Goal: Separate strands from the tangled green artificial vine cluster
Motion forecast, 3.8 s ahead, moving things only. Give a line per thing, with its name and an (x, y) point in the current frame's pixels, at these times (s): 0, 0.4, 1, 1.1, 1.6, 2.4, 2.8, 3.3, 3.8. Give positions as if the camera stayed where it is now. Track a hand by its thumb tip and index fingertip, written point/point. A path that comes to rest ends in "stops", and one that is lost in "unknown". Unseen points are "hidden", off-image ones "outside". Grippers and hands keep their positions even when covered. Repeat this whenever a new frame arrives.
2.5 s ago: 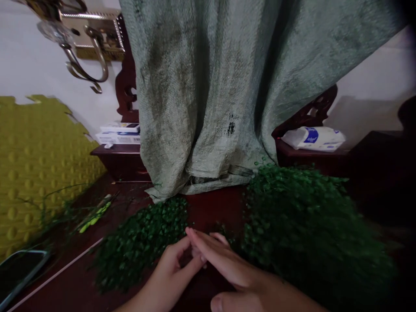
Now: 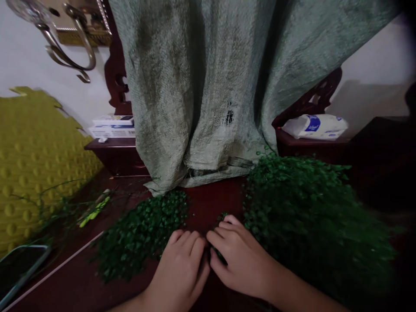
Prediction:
green artificial vine strand: (218, 250) (223, 238) (227, 237) (230, 229) (238, 201) (222, 238) (237, 228) (231, 232) (226, 237)
left hand: (202, 253)/(209, 254) (199, 245)/(200, 261) (205, 234)/(204, 258) (208, 225)/(206, 250) (213, 197)/(216, 215) (204, 238)/(202, 257) (196, 256)/(199, 274) (175, 216)/(184, 211) (173, 219)/(185, 213)
right hand: (214, 246)/(214, 253) (217, 240)/(213, 243) (218, 243)/(215, 241) (221, 233)/(218, 231) (229, 201)/(226, 198) (215, 243)/(214, 251) (228, 224)/(227, 234) (222, 234)/(212, 209) (217, 259)/(207, 213)

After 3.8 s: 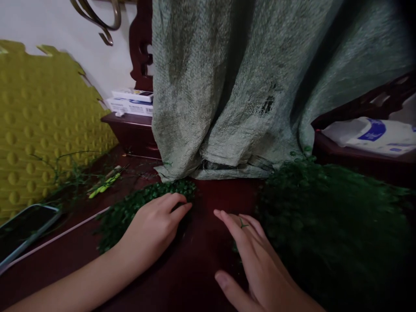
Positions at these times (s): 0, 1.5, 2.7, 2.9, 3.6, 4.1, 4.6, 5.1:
green artificial vine strand: (239, 247) (241, 250) (234, 244) (234, 249) (228, 243) (236, 255) (237, 260) (251, 260)
left hand: (180, 212)/(193, 207) (207, 274)/(227, 253) (219, 254)/(230, 279) (217, 251)/(224, 274) (218, 246)/(213, 255) (218, 242)/(218, 248) (207, 257)/(209, 259) (203, 249)/(202, 252)
right hand: (224, 268)/(221, 215) (235, 256)/(230, 227) (240, 259)/(221, 262) (242, 261)/(220, 267) (227, 241)/(209, 227) (226, 237)/(220, 244) (221, 250)/(222, 262) (237, 237)/(247, 253)

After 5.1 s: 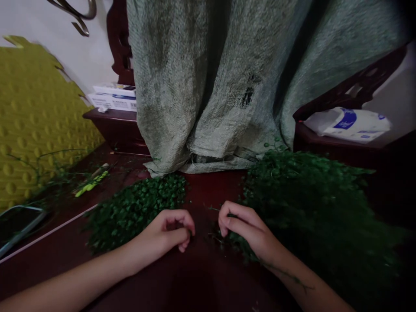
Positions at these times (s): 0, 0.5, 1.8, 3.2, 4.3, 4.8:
green artificial vine strand: (233, 242) (234, 237) (220, 231) (220, 238) (219, 249) (220, 257)
left hand: (190, 236)/(190, 240) (177, 210)/(186, 211) (194, 236)/(207, 241) (197, 242)/(204, 241) (199, 256)/(196, 256) (196, 255)/(194, 258)
right hand: (221, 222)/(229, 236) (233, 193)/(209, 209) (217, 235)/(210, 228) (211, 239)/(211, 246) (210, 253)/(211, 259) (209, 263)/(212, 264)

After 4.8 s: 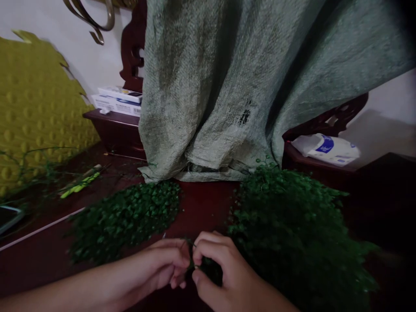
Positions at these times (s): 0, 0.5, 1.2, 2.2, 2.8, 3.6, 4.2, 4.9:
green artificial vine strand: (211, 269) (209, 271) (208, 272) (207, 273) (206, 275) (220, 260) (226, 252) (218, 255)
left hand: (186, 266)/(185, 269) (187, 268)/(185, 269) (186, 267)/(181, 267) (186, 269)/(182, 268) (188, 274)/(183, 270) (181, 239)/(170, 239) (175, 216)/(167, 226) (178, 229)/(180, 228)
right hand: (199, 275)/(202, 275) (194, 274)/(203, 275) (193, 276)/(206, 281) (189, 272)/(206, 281) (188, 274)/(211, 284) (192, 256)/(225, 263) (213, 232)/(207, 240) (244, 228)/(211, 235)

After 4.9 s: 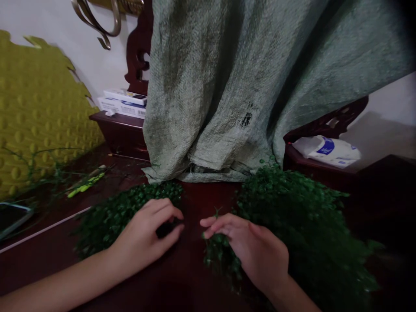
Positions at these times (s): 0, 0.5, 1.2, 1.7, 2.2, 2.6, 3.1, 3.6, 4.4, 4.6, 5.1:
green artificial vine strand: (221, 253) (214, 261) (205, 272) (210, 279) (208, 270) (210, 289) (211, 291) (211, 292) (215, 281) (216, 282) (217, 277)
left hand: (181, 228)/(183, 227) (195, 252)/(192, 261) (179, 268)/(190, 270) (189, 263)/(191, 278) (192, 254)/(192, 267) (184, 271)/(191, 283) (181, 273)/(186, 290) (186, 267)/(189, 286) (184, 267)/(188, 285) (186, 270)/(189, 287) (184, 254)/(192, 258)
right hand: (246, 228)/(214, 233) (225, 266)/(197, 254) (199, 267)/(195, 275) (198, 268)/(202, 281) (197, 262)/(197, 271) (198, 280)/(202, 288) (188, 291)/(202, 299) (187, 290)/(199, 302) (201, 261)/(220, 281) stops

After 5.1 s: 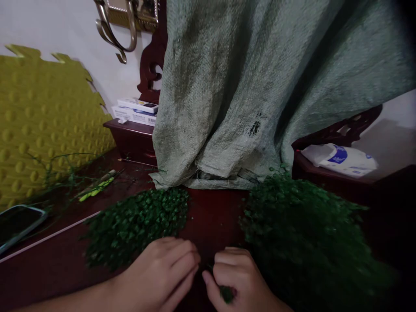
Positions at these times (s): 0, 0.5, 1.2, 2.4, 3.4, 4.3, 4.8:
green artificial vine strand: (226, 293) (230, 253) (221, 265) (224, 253) (218, 258) (214, 264) (214, 267)
left hand: (192, 265)/(200, 270) (171, 212)/(174, 218) (191, 261)/(199, 263) (172, 216)/(171, 225) (194, 262)/(207, 264) (197, 268)/(208, 266) (191, 261)/(195, 271)
right hand: (211, 271)/(228, 294) (218, 242)/(222, 253) (211, 258)/(208, 266) (215, 255)/(208, 235) (214, 261)/(203, 225) (202, 275)/(201, 237) (210, 270)/(196, 243)

